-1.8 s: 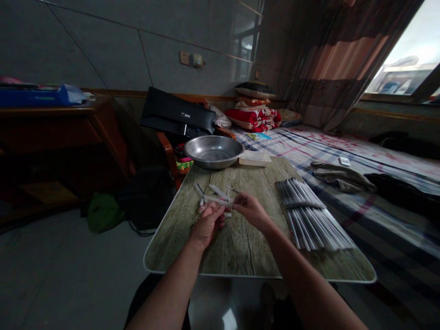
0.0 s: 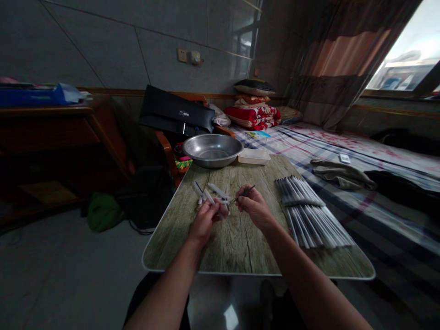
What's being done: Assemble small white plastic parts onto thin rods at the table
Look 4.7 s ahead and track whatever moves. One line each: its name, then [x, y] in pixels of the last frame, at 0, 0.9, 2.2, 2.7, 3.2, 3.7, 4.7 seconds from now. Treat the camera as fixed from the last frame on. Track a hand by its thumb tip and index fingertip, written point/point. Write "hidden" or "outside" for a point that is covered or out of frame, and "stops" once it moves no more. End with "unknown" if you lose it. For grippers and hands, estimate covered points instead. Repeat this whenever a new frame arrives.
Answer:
white plastic pen barrel: [214, 204] [226, 214] [186, 192] [195, 198] [221, 212] [224, 213] [224, 214]
thin pen refill: [243, 193] [245, 193] [178, 173] hidden hidden hidden hidden
left hand: [220, 203]/[220, 203] [234, 218]/[238, 219] [196, 203]/[182, 188] [201, 204]/[188, 188] [227, 214]/[228, 200] [228, 215]/[233, 210] [228, 217]/[234, 212]
right hand: [238, 198]/[242, 194] [241, 196]/[243, 197] [225, 213]/[218, 211] [223, 208]/[219, 210] [236, 197]/[234, 192] [233, 203]/[231, 201] [234, 206]/[233, 207]

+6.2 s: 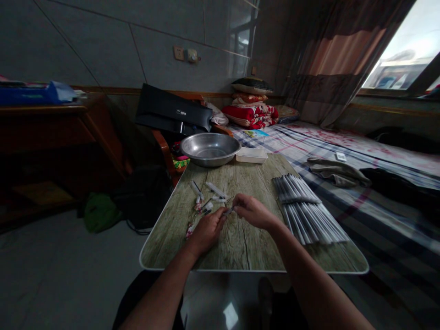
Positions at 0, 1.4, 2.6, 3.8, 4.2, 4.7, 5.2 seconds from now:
white plastic pen barrel: [223, 213] hidden [198, 205] [209, 204] [215, 208] [225, 216] [229, 215]
small translucent pen cap: hidden [222, 211] [226, 214] [231, 207] [231, 208] [234, 215] [238, 212]
right hand: [235, 208]/[235, 211] [255, 209]/[254, 209] [225, 222]/[223, 219] [226, 209]/[227, 211] [233, 202]/[237, 206] [233, 204]/[230, 213] [236, 204]/[234, 205]

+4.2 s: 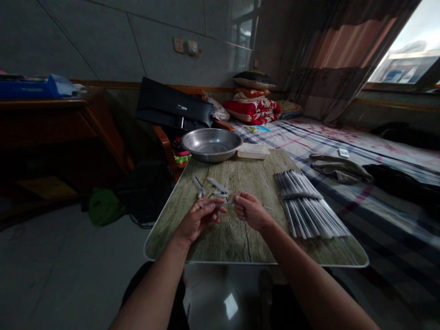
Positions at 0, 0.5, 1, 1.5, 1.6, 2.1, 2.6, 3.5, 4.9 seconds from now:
white plastic pen barrel: [217, 203] [227, 211] [231, 210] [232, 210] [232, 209] [236, 209] [303, 207] [291, 222] hidden
white plastic pen barrel: [216, 184] [216, 184] [216, 184] [216, 184] [216, 184] [216, 184] [216, 184] [216, 184] [210, 198]
left hand: [216, 205]/[222, 202] [223, 215]/[226, 214] [229, 214]/[230, 210] [230, 215]/[230, 210] [229, 214]/[229, 211] [220, 201]/[221, 201] [221, 203]/[222, 200] [211, 197]/[212, 197] [216, 197]/[216, 197]
right hand: [235, 197]/[239, 201] [235, 199]/[232, 207] [238, 199]/[236, 200] [239, 200]/[235, 201] [239, 201]/[235, 202] [253, 217]/[252, 220] [311, 219]/[313, 224] [289, 215]/[289, 213] [234, 209]/[233, 209]

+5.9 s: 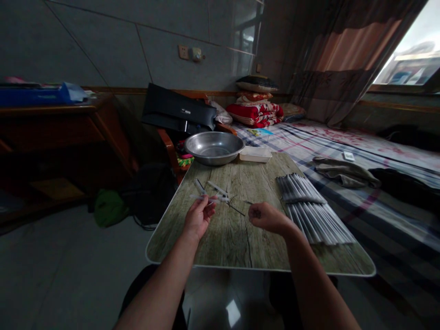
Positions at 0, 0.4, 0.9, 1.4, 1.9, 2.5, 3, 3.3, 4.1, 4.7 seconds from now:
thin pen refill: [236, 210] [234, 212] [224, 210] hidden hidden hidden hidden hidden hidden hidden
left hand: [208, 198]/[207, 198] [213, 199]/[210, 199] [215, 202]/[216, 201] [207, 200]/[209, 199] [204, 200]/[206, 199] [207, 200]/[208, 199] [211, 200]/[210, 199] [212, 202]/[212, 199] [215, 204]/[215, 202] [217, 202]/[216, 201]
right hand: [253, 221]/[251, 222] [251, 223]/[250, 223] [230, 215]/[231, 212] [231, 203]/[229, 205] [226, 194]/[224, 195] [224, 203]/[223, 202] [227, 206]/[225, 204] [227, 207]/[226, 205] [230, 210]/[230, 207] [231, 208]/[230, 208]

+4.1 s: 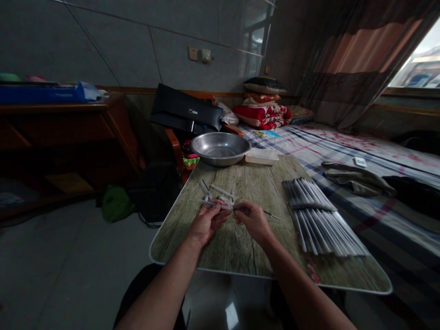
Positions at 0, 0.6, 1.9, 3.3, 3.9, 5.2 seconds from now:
white plastic pen barrel: [216, 204] [217, 204] [219, 205] [214, 204] [228, 213] [237, 214]
left hand: [220, 206]/[220, 204] [222, 204]/[221, 203] [223, 206]/[222, 204] [222, 209]/[222, 205] [234, 214]/[236, 219] [239, 216]/[245, 217]
right hand: [235, 213]/[235, 210] [236, 211]/[236, 211] [237, 206]/[237, 215] [235, 215]/[232, 216] [241, 207]/[239, 200] [249, 202]/[234, 209]

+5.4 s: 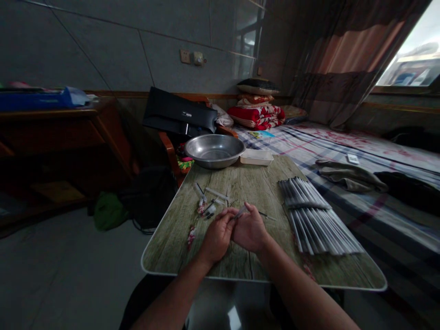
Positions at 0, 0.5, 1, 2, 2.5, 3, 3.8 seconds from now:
white plastic pen barrel: [236, 216] [238, 216] [234, 214] [345, 227] hidden hidden hidden
left hand: [235, 219]/[243, 215] [236, 221]/[245, 215] [235, 220]/[238, 220] [229, 216]/[228, 202] [230, 218]/[232, 208] [240, 231]/[242, 230] [236, 228]/[238, 233]
right hand: [245, 204]/[230, 213] [246, 205]/[232, 214] [244, 205]/[236, 212] [354, 231]/[351, 229] [340, 237]/[343, 238] [322, 213]/[321, 214] [231, 202]/[223, 200]

